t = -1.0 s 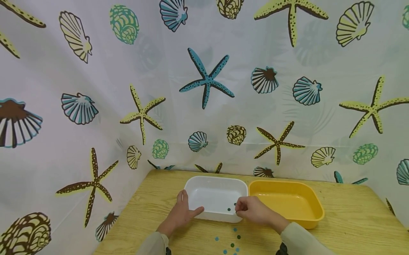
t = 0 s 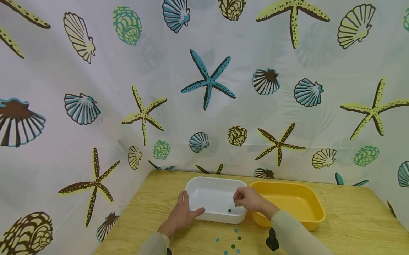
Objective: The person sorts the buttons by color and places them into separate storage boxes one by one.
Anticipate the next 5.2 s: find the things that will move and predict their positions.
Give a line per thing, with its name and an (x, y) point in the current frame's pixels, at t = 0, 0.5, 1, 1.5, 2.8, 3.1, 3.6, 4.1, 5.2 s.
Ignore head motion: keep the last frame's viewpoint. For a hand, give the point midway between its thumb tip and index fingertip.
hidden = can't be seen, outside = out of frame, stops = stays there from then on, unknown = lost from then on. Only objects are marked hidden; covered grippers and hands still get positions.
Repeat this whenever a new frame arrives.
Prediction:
dark green button: (235, 202) (234, 196) (234, 193) (232, 207) stops
right hand: (221, 194) (221, 190) (220, 187) (220, 185) (226, 214) (228, 223) (228, 224) (227, 225) (225, 227)

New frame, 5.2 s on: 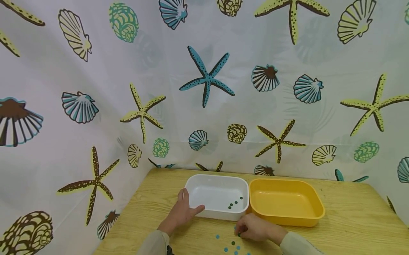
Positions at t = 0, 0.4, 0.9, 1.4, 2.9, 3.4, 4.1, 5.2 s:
dark green button: (239, 234) (239, 235) (240, 236) (241, 235) (235, 207) (234, 202) (233, 194) (233, 189)
right hand: (224, 224) (224, 224) (226, 226) (228, 224) (222, 199) (220, 195) (220, 187) (220, 182)

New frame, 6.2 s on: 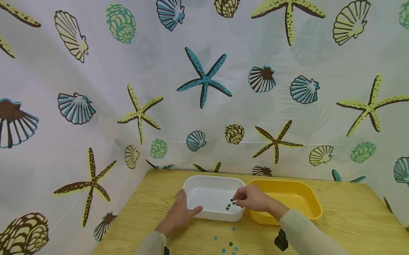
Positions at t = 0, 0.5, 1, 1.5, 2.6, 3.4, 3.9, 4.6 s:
dark green button: (231, 244) (231, 244) (231, 244) (231, 244) (230, 243) (230, 243) (230, 242) (234, 233)
right hand: (221, 195) (220, 215) (218, 224) (217, 229) (216, 232) (217, 230) (217, 230) (221, 221)

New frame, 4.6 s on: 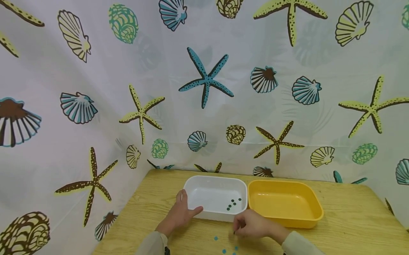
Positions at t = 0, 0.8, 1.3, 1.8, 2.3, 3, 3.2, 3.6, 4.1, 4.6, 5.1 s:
dark green button: (235, 233) (240, 213) (239, 200) (233, 195) (230, 193) (227, 190) (227, 191) (223, 200) stops
right hand: (222, 222) (226, 204) (225, 192) (220, 189) (218, 186) (215, 185) (214, 184) (215, 184) (224, 186) (243, 191) (268, 189)

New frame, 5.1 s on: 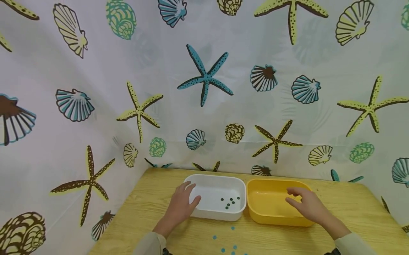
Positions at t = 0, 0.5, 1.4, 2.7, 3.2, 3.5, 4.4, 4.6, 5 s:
light blue button: (215, 237) (215, 237) (215, 237) (215, 237) (217, 234) (224, 230) (239, 207) (241, 204) (245, 202)
left hand: (188, 184) (203, 205) (203, 224) (205, 227) (206, 225) (211, 222) (225, 201) (227, 198) (230, 196)
right hand: (266, 188) (285, 191) (288, 195) (288, 194) unknown

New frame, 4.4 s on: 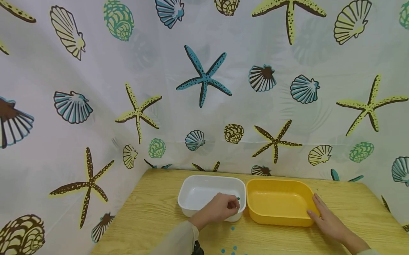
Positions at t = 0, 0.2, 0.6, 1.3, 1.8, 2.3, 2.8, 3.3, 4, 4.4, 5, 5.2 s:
light blue button: (238, 208) (240, 205) (244, 202) (255, 200) (255, 197) (254, 195) (254, 194) (251, 202) stops
left hand: (225, 202) (227, 199) (230, 197) (239, 193) (240, 191) (239, 189) (240, 188) (239, 188) (222, 205) (215, 225) (212, 237) (212, 238)

